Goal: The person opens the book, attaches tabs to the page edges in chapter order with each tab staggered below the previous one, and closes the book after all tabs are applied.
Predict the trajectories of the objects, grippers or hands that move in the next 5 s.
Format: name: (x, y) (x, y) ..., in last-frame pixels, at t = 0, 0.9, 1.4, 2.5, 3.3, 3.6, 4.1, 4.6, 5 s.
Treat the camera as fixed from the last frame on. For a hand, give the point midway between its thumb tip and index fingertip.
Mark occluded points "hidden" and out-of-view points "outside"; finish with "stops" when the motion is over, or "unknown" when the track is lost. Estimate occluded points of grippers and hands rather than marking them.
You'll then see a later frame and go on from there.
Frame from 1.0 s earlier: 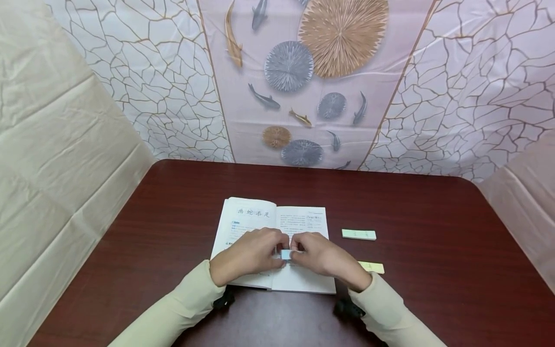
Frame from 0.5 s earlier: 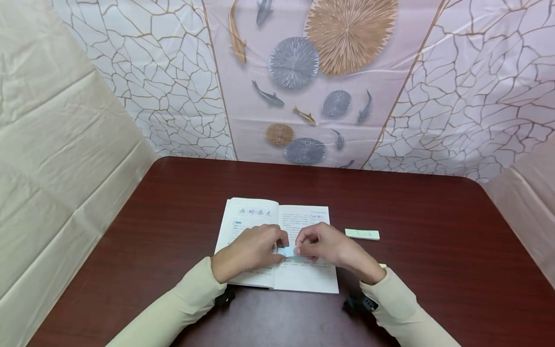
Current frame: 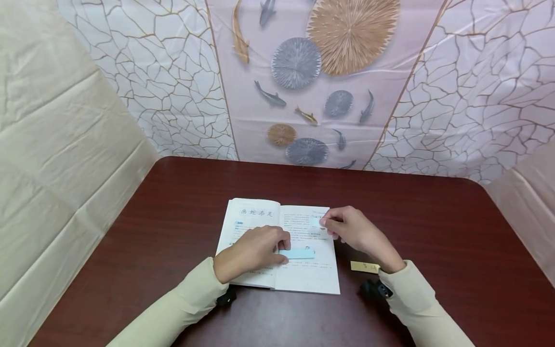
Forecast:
blue sticky tab pad: (297, 254) (297, 254) (298, 253) (297, 253) (296, 255) (297, 256) (299, 255) (334, 222) (361, 212)
single light blue sticky tab: (324, 223) (336, 220) (336, 220) (335, 221) (342, 223) stops
right hand: (327, 225) (337, 221) (338, 222) (338, 224) (308, 247) (304, 259) (310, 253) (342, 225) (364, 214)

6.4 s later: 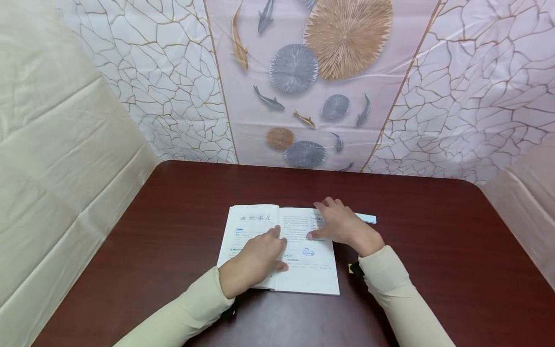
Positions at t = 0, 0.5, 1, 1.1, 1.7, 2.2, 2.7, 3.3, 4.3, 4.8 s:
single light blue sticky tab: hidden hidden hidden hidden hidden (284, 180) (240, 191) hidden (228, 218) (228, 218)
left hand: (290, 254) (291, 255) (292, 261) (292, 266) (300, 260) (291, 216) (260, 231) (242, 242) (285, 242) unknown
right hand: (317, 219) (315, 223) (316, 221) (315, 222) (323, 202) (310, 206) (284, 235) (282, 253) (285, 252) (286, 246)

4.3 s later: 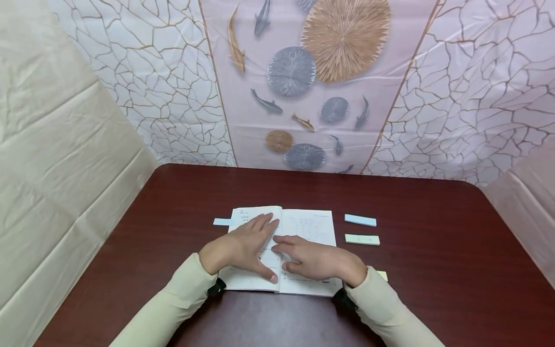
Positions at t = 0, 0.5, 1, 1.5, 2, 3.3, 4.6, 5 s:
right hand: (284, 256) (285, 249) (318, 221) (319, 224) (319, 225) (318, 226) (324, 220) (316, 196)

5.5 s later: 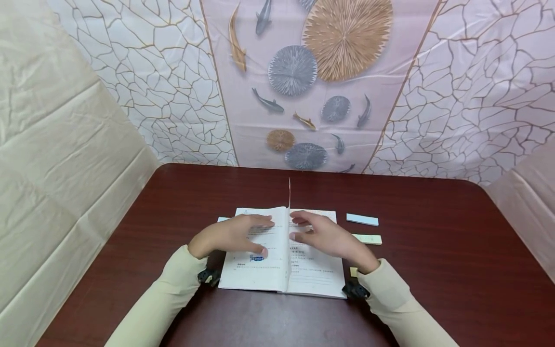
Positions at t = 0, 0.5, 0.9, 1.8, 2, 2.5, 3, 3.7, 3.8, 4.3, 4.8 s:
left hand: (276, 235) (257, 204) (246, 218) (245, 229) (253, 228) (272, 234) (282, 239) (282, 240) unknown
right hand: (296, 224) (284, 248) (282, 250) (281, 250) (281, 250) (282, 250) (283, 252) (307, 225) (313, 221) (324, 220) (323, 222)

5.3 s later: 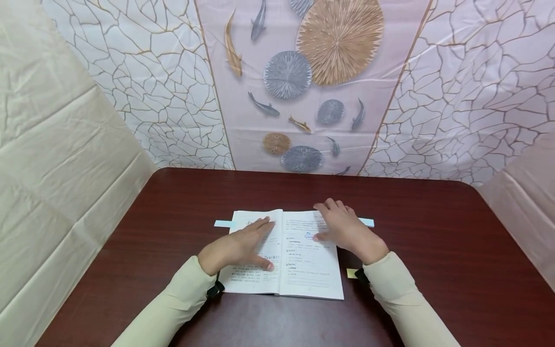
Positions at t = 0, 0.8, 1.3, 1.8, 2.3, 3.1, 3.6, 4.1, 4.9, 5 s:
right hand: (319, 220) (314, 226) (314, 225) (315, 226) (310, 201) (275, 244) (274, 250) (275, 254) (281, 254) (282, 254)

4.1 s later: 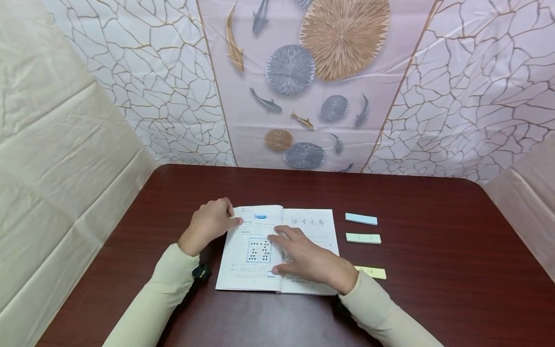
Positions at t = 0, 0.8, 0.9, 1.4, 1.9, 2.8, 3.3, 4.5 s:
left hand: (244, 220) (283, 234) (283, 234) (283, 237) (287, 242) (286, 241) (281, 235) (248, 227)
right hand: (277, 252) (283, 252) (284, 252) (309, 226) (323, 224) (323, 208) (311, 213) (281, 254)

